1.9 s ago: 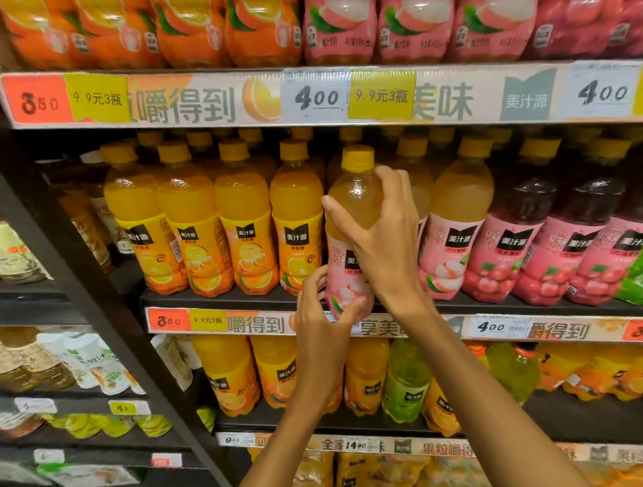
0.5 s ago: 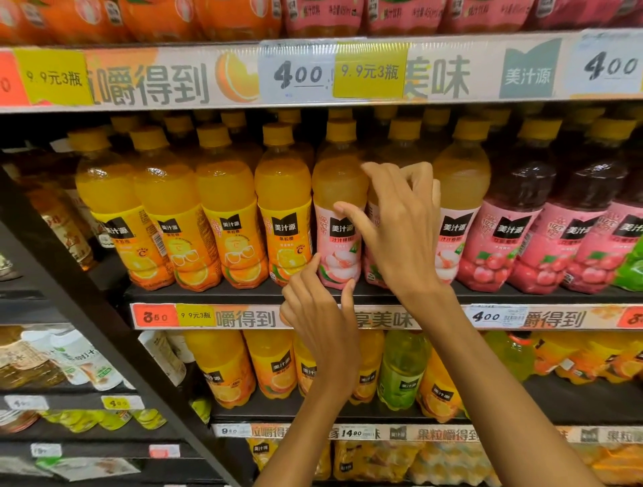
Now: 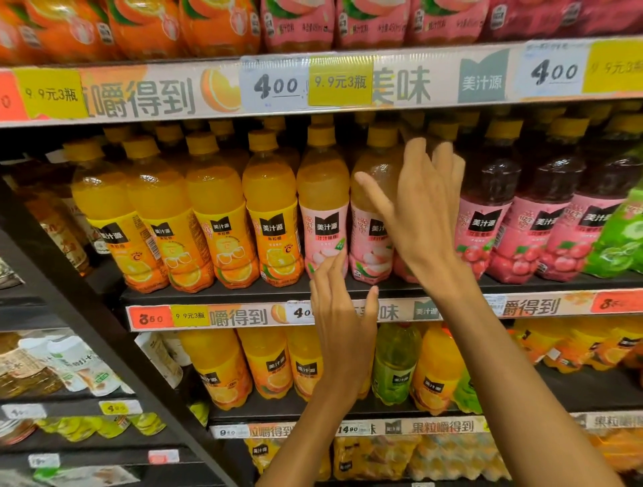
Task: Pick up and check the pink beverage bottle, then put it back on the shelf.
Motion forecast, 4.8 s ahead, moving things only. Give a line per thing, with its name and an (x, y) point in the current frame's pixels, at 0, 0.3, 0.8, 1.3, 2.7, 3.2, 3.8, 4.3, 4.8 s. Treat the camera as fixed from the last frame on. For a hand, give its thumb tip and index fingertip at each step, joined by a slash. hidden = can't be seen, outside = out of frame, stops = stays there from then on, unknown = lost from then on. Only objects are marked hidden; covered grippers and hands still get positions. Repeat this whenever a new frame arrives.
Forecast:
pink-label peach juice bottle: (374, 206) (390, 229) (426, 268) (410, 344) (406, 327) (402, 331) (397, 337) (399, 345) (404, 356)
left hand: (372, 286)/(343, 251) (390, 297)/(350, 249) (424, 338)/(384, 279) (396, 378)/(408, 354) (374, 344)/(407, 339) unknown
right hand: (367, 167)/(404, 155) (368, 208)/(387, 166) (422, 189)/(408, 180) (403, 200)/(366, 227) (399, 174)/(376, 201) unknown

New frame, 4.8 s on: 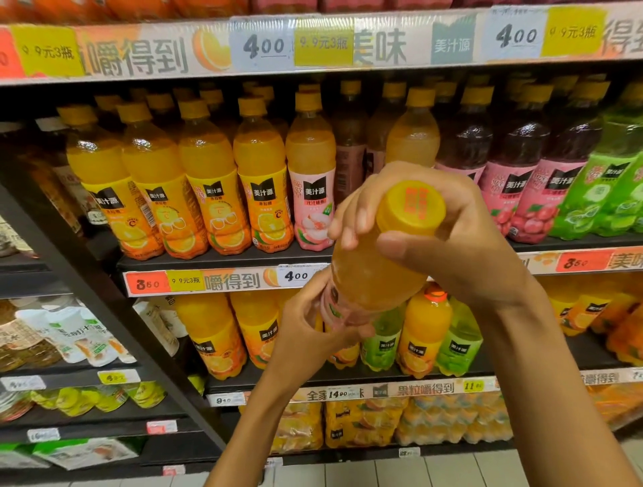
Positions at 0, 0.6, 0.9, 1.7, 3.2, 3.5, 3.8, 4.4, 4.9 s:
pink-label peach juice bottle: (375, 261) (380, 259) (378, 266) (380, 267) (375, 266) (384, 253) (377, 256) (392, 265) (394, 261)
left hand: (377, 322)/(363, 271) (354, 285)/(378, 304) (345, 289)/(387, 302) (341, 285)/(395, 299) (400, 332)/(407, 309) (411, 339)/(391, 295) (395, 329)/(378, 277) (414, 345)/(388, 285) (361, 296)/(402, 295)
right hand: (362, 231)/(354, 220) (375, 143)/(360, 171) (387, 145)/(352, 176) (378, 143)/(354, 171) (363, 167)/(349, 189) (388, 145)/(357, 159) (384, 209)/(354, 192) (364, 157)/(360, 185) (397, 136)/(370, 166)

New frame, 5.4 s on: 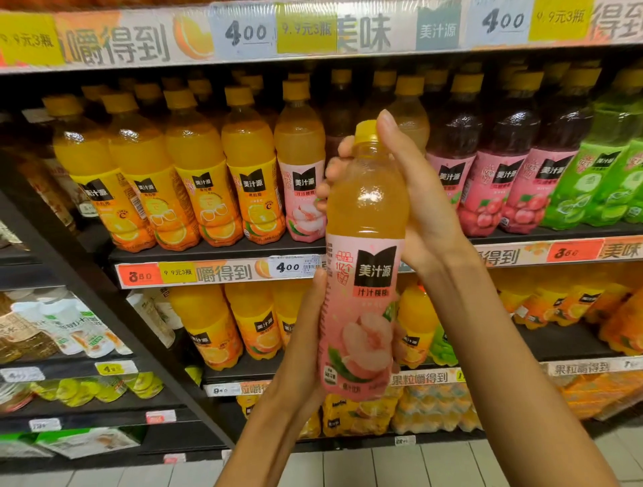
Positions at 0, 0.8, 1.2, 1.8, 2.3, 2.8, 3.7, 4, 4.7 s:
pink-label peach juice bottle: (364, 256) (364, 250) (351, 262) (359, 271) (362, 247) (363, 238) (349, 236) (345, 242) (345, 235)
left hand: (337, 272)/(394, 296) (333, 268)/(376, 268) (329, 254)/(394, 269) (359, 287)/(401, 278) (387, 331)/(369, 283) (373, 316)/(341, 238) (329, 288)/(370, 280) (312, 267)/(362, 280) (309, 256)/(370, 265)
right hand: (368, 121)/(333, 155) (356, 135)/(335, 166) (351, 165)/(334, 190) (341, 178)/(324, 195) (373, 135)/(340, 144) (366, 191)/(345, 148) (348, 146)/(316, 160) (334, 160)/(317, 167) (345, 144)/(324, 159)

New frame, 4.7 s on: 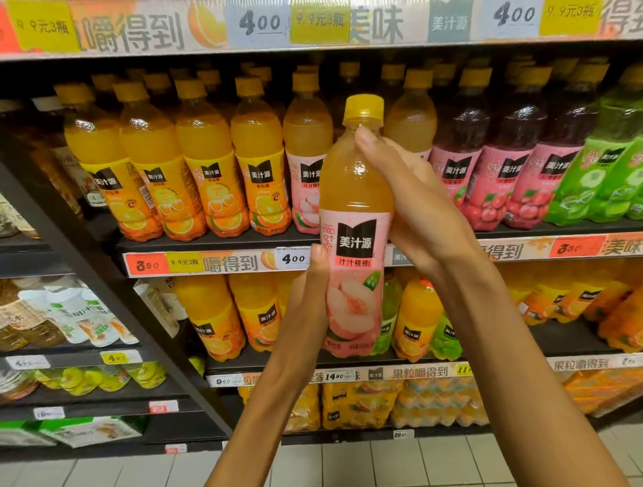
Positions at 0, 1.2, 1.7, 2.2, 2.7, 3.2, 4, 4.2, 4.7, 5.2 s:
pink-label peach juice bottle: (356, 223) (374, 246) (360, 248) (363, 237) (366, 173) (364, 164) (359, 153) stops
pink-label peach juice bottle: (411, 129) (411, 129) (411, 129) (411, 129) (411, 129) (411, 129) (411, 129) (411, 129) (411, 129) (422, 166)
left hand: (320, 244)/(378, 253) (387, 316)/(380, 283) (336, 261)/(390, 279) (332, 252)/(381, 275) (350, 212)/(343, 197) (368, 228)/(339, 198) (363, 222)/(332, 200) (363, 222)/(333, 200) (377, 222)/(349, 193) (425, 249)/(380, 195)
right hand: (358, 133)/(336, 148) (389, 126)/(330, 148) (368, 135)/(327, 150) (356, 142)/(341, 166) (374, 92)/(366, 93) (360, 101)/(374, 102) (353, 149)/(379, 118) (353, 145)/(378, 118) (397, 121)/(439, 105) (407, 154)/(425, 123)

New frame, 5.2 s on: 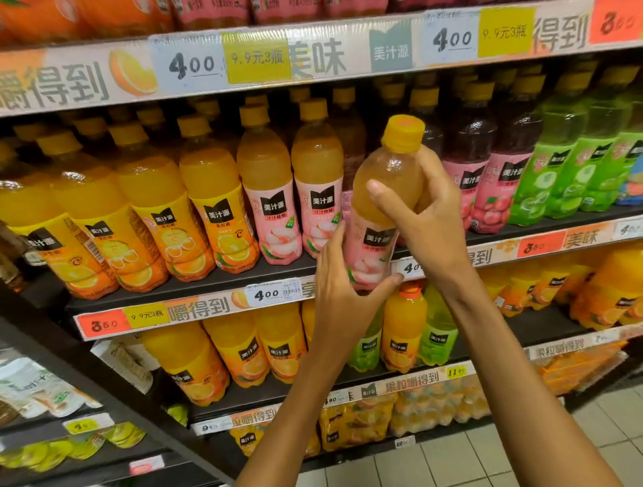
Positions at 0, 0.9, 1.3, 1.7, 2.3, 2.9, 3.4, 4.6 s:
pink-label peach juice bottle: (382, 206) (490, 262) (481, 260) (501, 283) (420, 294) (464, 260) (482, 259) (472, 242)
left hand: (399, 272)/(346, 221) (480, 289)/(466, 289) (425, 281)/(457, 280) (436, 298)/(483, 298) unknown
right hand: (366, 183)/(381, 150) (454, 147)/(417, 175) (446, 142)/(417, 178) unknown

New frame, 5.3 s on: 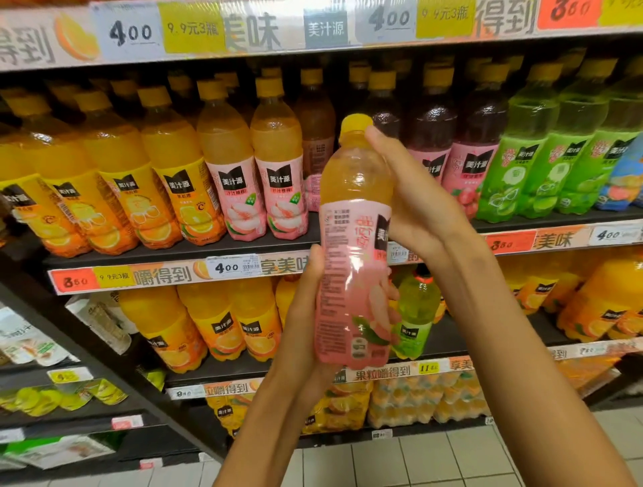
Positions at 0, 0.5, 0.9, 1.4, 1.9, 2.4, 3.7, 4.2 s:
pink-label peach juice bottle: (355, 231) (364, 247) (364, 263) (364, 221) (371, 223) (387, 241) (368, 244) (360, 234)
left hand: (324, 246)/(389, 264) (355, 257)/(390, 274) (346, 249)/(393, 252) (381, 283)/(381, 268) (380, 304)/(348, 244) (382, 317)/(364, 266) (335, 256)/(392, 270) (335, 248)/(400, 271)
right hand: (360, 129)/(337, 149) (362, 148)/(348, 171) (350, 186)/(331, 211) (367, 139)/(338, 153) (359, 234)/(357, 157) (415, 197)/(362, 157) (360, 159)/(344, 179) (360, 152)/(338, 162)

